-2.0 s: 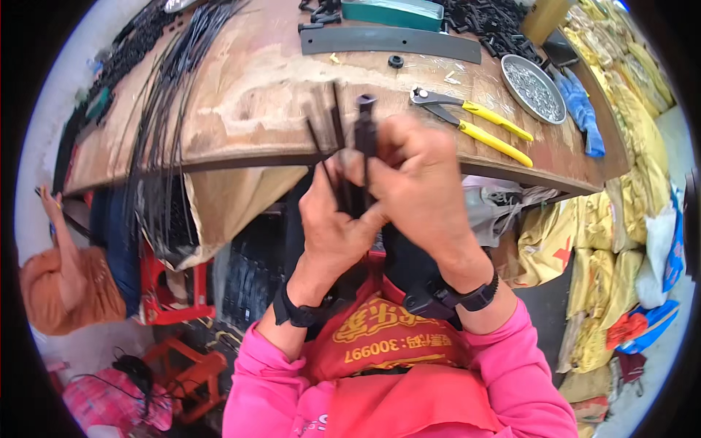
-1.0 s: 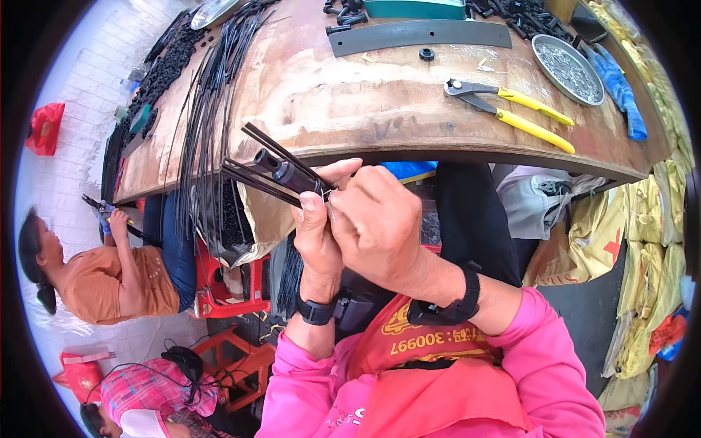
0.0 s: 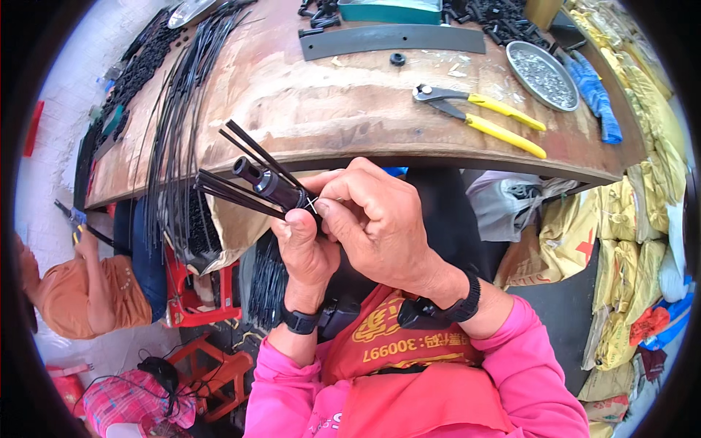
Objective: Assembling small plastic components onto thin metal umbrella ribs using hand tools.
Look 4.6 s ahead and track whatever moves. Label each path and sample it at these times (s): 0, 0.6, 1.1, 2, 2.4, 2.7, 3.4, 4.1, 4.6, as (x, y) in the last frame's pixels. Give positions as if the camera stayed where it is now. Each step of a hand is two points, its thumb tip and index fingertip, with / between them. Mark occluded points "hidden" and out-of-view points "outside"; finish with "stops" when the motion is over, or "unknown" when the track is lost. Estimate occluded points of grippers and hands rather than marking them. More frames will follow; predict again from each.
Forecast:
bundle of black umbrella ribs with plastic runner: (294, 199) (261, 173) (241, 197) (328, 218) (359, 226) (347, 213) (347, 221) (337, 221) (343, 224)
yellow-handled end-cutting pliers: (471, 109) (473, 114) (372, 212) (415, 242) (427, 282) (433, 229) (422, 235) (413, 269) (411, 283)
left hand: (289, 219)/(327, 172) (256, 178)/(296, 169) (234, 213)/(294, 177) (347, 237)/(367, 211) (382, 253)/(393, 234) (369, 227)/(372, 201) (367, 233)/(376, 211) (341, 243)/(374, 217) (344, 252)/(383, 224)
right hand: (327, 202)/(329, 199) (492, 137)/(505, 126) (396, 233)/(368, 198) (421, 290)/(432, 253) (445, 338)/(412, 298) (455, 243)/(444, 215) (442, 248)/(442, 229) (425, 289)/(427, 277) (442, 288)/(416, 308)

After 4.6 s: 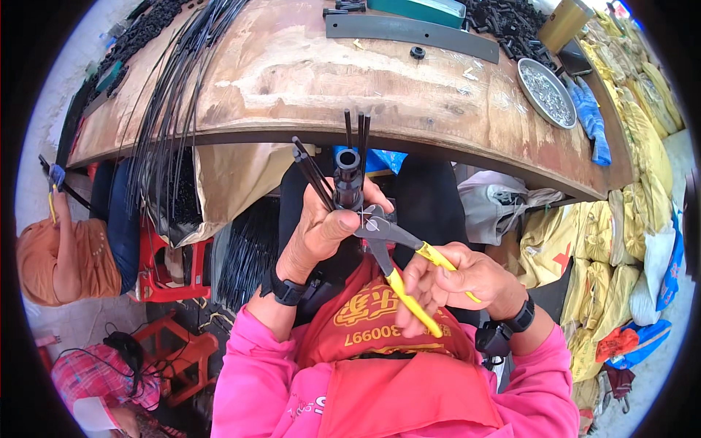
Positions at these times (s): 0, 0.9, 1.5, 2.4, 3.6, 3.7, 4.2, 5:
bundle of black umbrella ribs with plastic runner: (348, 197) (350, 200) (359, 199) (361, 190) (393, 180) (398, 175) (394, 182) (366, 179)
yellow-handled end-cutting pliers: (409, 264) (404, 272) (407, 275) (429, 253) (458, 227) (459, 220) (447, 250) (420, 249)
left hand: (352, 221)/(384, 204) (345, 223)/(386, 202) (358, 229)/(387, 203) (380, 211)/(383, 203) (407, 203)/(411, 187) (416, 198)/(411, 189) (408, 212)/(412, 192) (371, 193)/(388, 195)
right hand: (440, 270)/(410, 290) (459, 280)/(398, 290) (457, 284)/(394, 300) (439, 308)/(447, 257) (462, 263)/(478, 231) (452, 252)/(479, 209) (471, 293)/(466, 267) (425, 303)/(433, 267)

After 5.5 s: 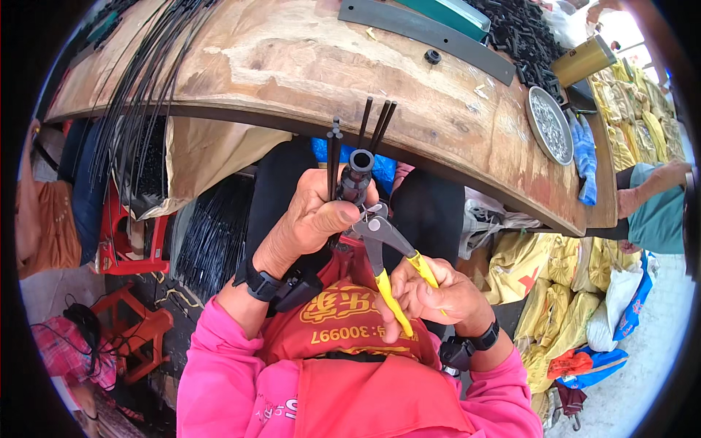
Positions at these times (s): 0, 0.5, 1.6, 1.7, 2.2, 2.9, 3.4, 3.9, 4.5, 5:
bundle of black umbrella ribs with plastic runner: (352, 188) (366, 180) (348, 178) (346, 171) (383, 156) (378, 195) (375, 199) (312, 172) (333, 169) (323, 165)
yellow-handled end-cutting pliers: (398, 268) (432, 258) (548, 106) (559, 108) (562, 130) (473, 159) (465, 181) (414, 228) (409, 228) (409, 241)
left hand: (355, 213)/(369, 205) (373, 211)/(381, 199) (370, 212)/(380, 181) (363, 208)/(374, 172) (380, 173)/(413, 165) (368, 228)/(400, 195) (369, 237)/(394, 201) (311, 199)/(361, 159) (350, 186)/(365, 170) (318, 175)/(358, 167)
right hand: (428, 287)/(397, 294) (451, 289)/(429, 291) (551, 127)/(552, 127) (555, 126)/(560, 124) (520, 162)/(522, 154) (397, 216)/(409, 200) (390, 221)/(405, 209) (407, 265)/(406, 239) (408, 258)/(410, 239) (401, 277)/(386, 239)

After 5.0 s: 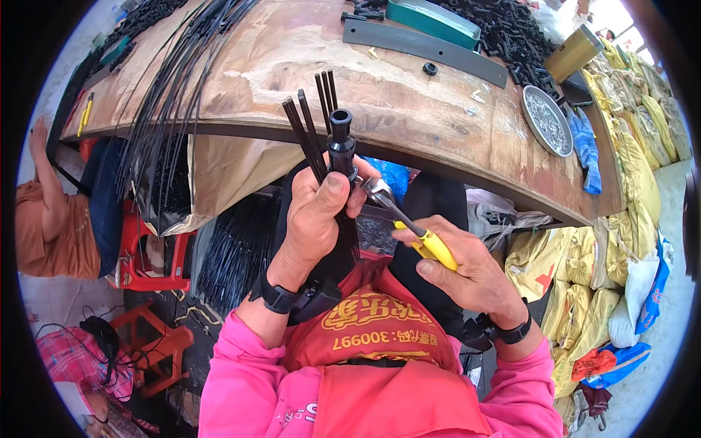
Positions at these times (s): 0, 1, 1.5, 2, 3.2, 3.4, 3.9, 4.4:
bundle of black umbrella ribs with plastic runner: (340, 170) (364, 178) (361, 179) (281, 159) (494, 245) (399, 214) (393, 221) (403, 245)
yellow-handled end-cutting pliers: (422, 238) (430, 244) (433, 237) (483, 140) (489, 128) stops
left hand: (336, 175)/(371, 172) (361, 178)/(390, 198) (370, 186)/(383, 196) (326, 154)/(322, 147) (388, 219)/(388, 247) (407, 234)/(405, 187) (403, 241)/(396, 215) (410, 268)/(388, 243)
right hand: (416, 271)/(401, 236) (430, 280)/(438, 275) (436, 268)/(445, 273) (498, 178)/(496, 146) (462, 259)/(472, 240) (372, 250)/(389, 235) (401, 237)/(393, 188) (410, 271)/(413, 250)

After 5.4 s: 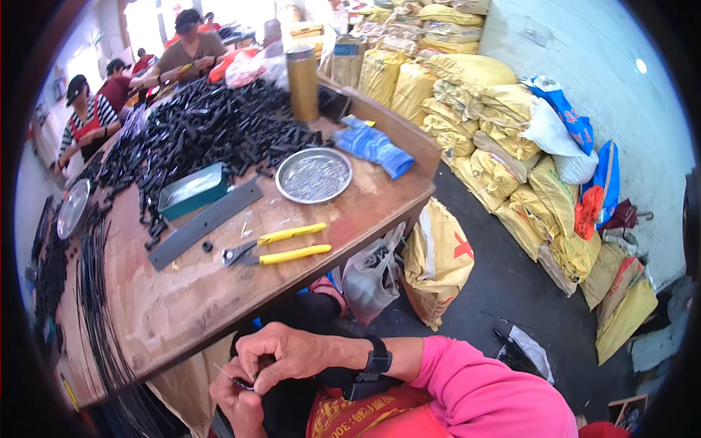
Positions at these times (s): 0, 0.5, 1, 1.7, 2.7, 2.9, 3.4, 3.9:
bundle of black umbrella ribs with plastic runner: (245, 383) (244, 358) (251, 357) (235, 357) (222, 355) (224, 354) (224, 361) (224, 368)
small black plastic notch ring: (207, 246) (207, 246) (219, 234) (225, 349) (204, 351) (205, 351) (203, 362) (209, 369)
left hand: (249, 395)/(253, 384) (240, 351)/(245, 355) (247, 351)/(258, 352) (211, 347)/(233, 334) (197, 353)/(199, 345) (198, 354)/(199, 346) (213, 365)/(203, 354) (214, 378)/(216, 360)
right hand: (260, 394)/(263, 377) (269, 343)/(248, 345) (226, 236)/(223, 225) (243, 346)/(215, 340) (235, 365)/(238, 355) (236, 364)/(238, 354) (235, 371)/(241, 359) (234, 372)/(244, 362)

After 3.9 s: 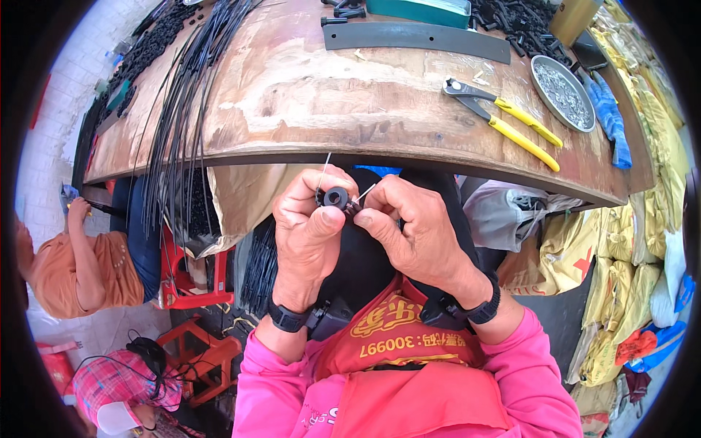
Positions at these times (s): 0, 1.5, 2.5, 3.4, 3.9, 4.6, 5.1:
bundle of black umbrella ribs with plastic runner: (350, 208) (458, 189) (458, 201) (427, 231) (405, 227) (379, 206) (379, 233)
small black plastic notch ring: (335, 198) hidden (477, 195) (440, 201) (412, 215) (380, 196) (367, 217)
left hand: (338, 216)/(345, 192) (482, 181)/(464, 156) (458, 217)/(438, 214) (414, 202)/(413, 202) (406, 213)/(399, 200) (399, 201)/(374, 166) (382, 225)/(379, 215)
right hand: (358, 218)/(376, 213) (464, 203)/(476, 170) (466, 210)/(467, 182) (434, 216)/(437, 189) (409, 236)/(396, 205) (373, 226)/(399, 169) (383, 230)/(399, 220)

